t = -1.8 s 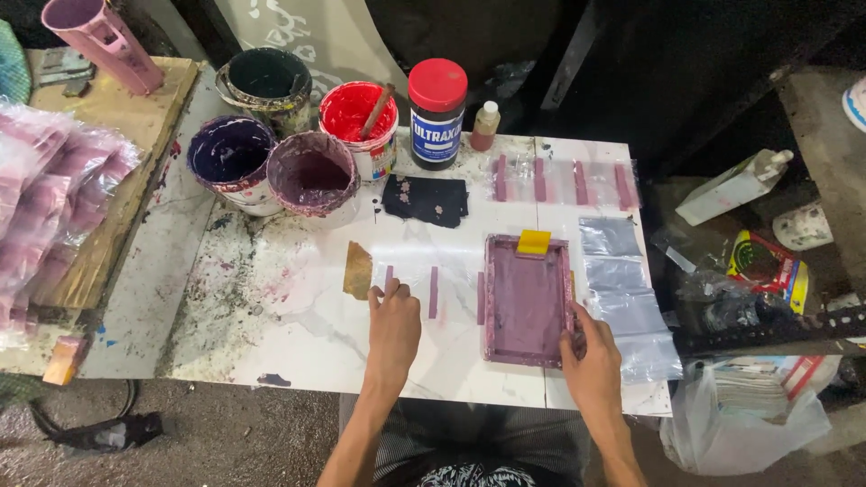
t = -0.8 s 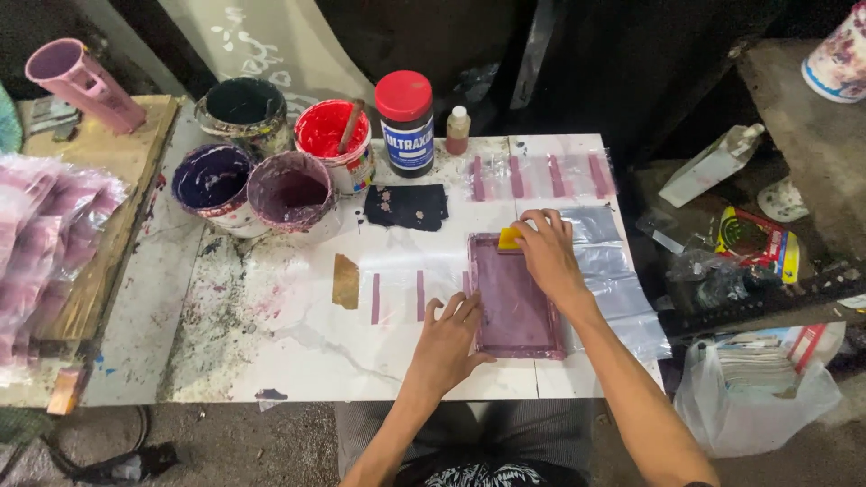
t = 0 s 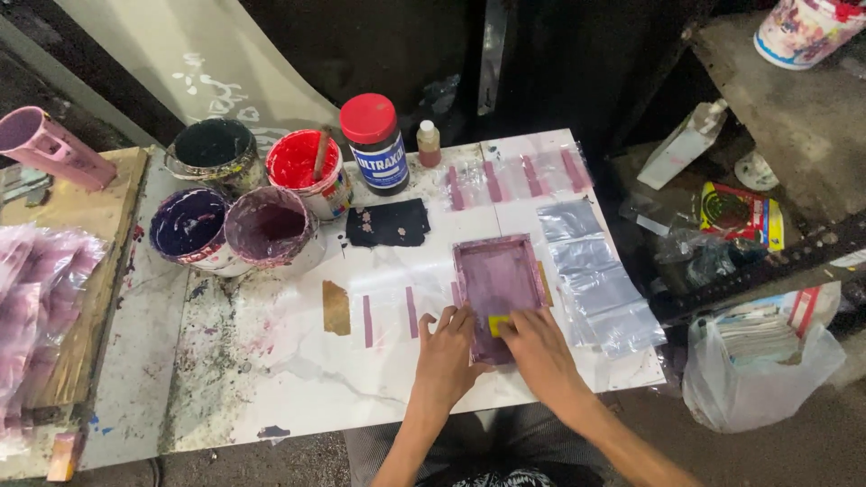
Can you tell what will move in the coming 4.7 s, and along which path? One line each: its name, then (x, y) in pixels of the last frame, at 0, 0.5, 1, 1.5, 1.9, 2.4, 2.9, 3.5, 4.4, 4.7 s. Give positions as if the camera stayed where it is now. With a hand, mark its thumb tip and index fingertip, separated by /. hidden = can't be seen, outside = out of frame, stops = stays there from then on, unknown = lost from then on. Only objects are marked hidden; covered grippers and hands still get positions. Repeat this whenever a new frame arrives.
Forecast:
small yellow squeegee: (501, 325) (497, 252) (507, 343) (489, 260) (508, 348) (503, 259) (522, 332) (499, 288) (507, 333) (492, 266)
right hand: (522, 349)/(500, 324) (510, 256)/(497, 250) (536, 350)/(504, 339) (507, 263)/(488, 264) (528, 350)/(514, 360) (511, 262)/(507, 270) (549, 338)/(514, 334) (507, 293)/(501, 295) (523, 346)/(505, 337) (496, 274)/(491, 277)

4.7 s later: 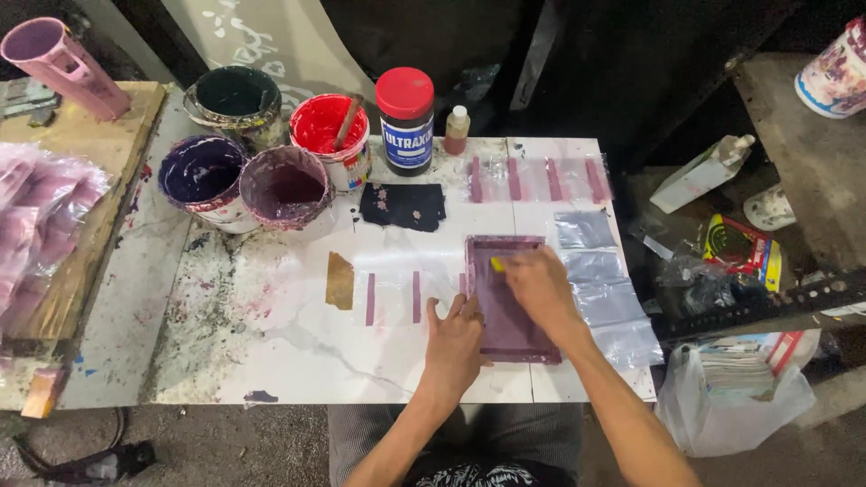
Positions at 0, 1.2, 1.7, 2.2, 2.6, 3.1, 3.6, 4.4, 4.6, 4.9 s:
small yellow squeegee: (502, 264) (504, 342) (504, 260) (495, 255) (502, 297) (507, 341) (507, 247) stops
left hand: (486, 365)/(478, 325) (486, 363)/(474, 329) (486, 368)/(477, 327) (487, 368)/(478, 329) (487, 368)/(476, 327) (486, 362)/(472, 330) (487, 368)/(478, 328) (458, 332)/(468, 317) (428, 329)/(440, 309) (417, 331)/(429, 315)
right hand: (506, 273)/(499, 274) (530, 355)/(504, 339) (510, 264)/(508, 271) (505, 259)/(500, 265) (512, 303)/(507, 313) (534, 347)/(506, 347) (507, 250)/(507, 255) (560, 261)/(550, 246) (559, 301)/(564, 282) (545, 334)/(555, 309)

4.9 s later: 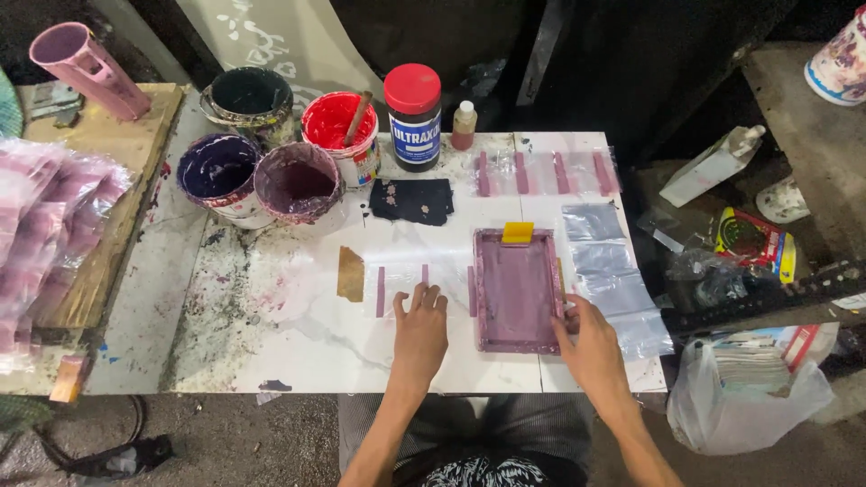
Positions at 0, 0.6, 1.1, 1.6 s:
left hand: (427, 321)/(439, 306) (430, 316)/(440, 318) stops

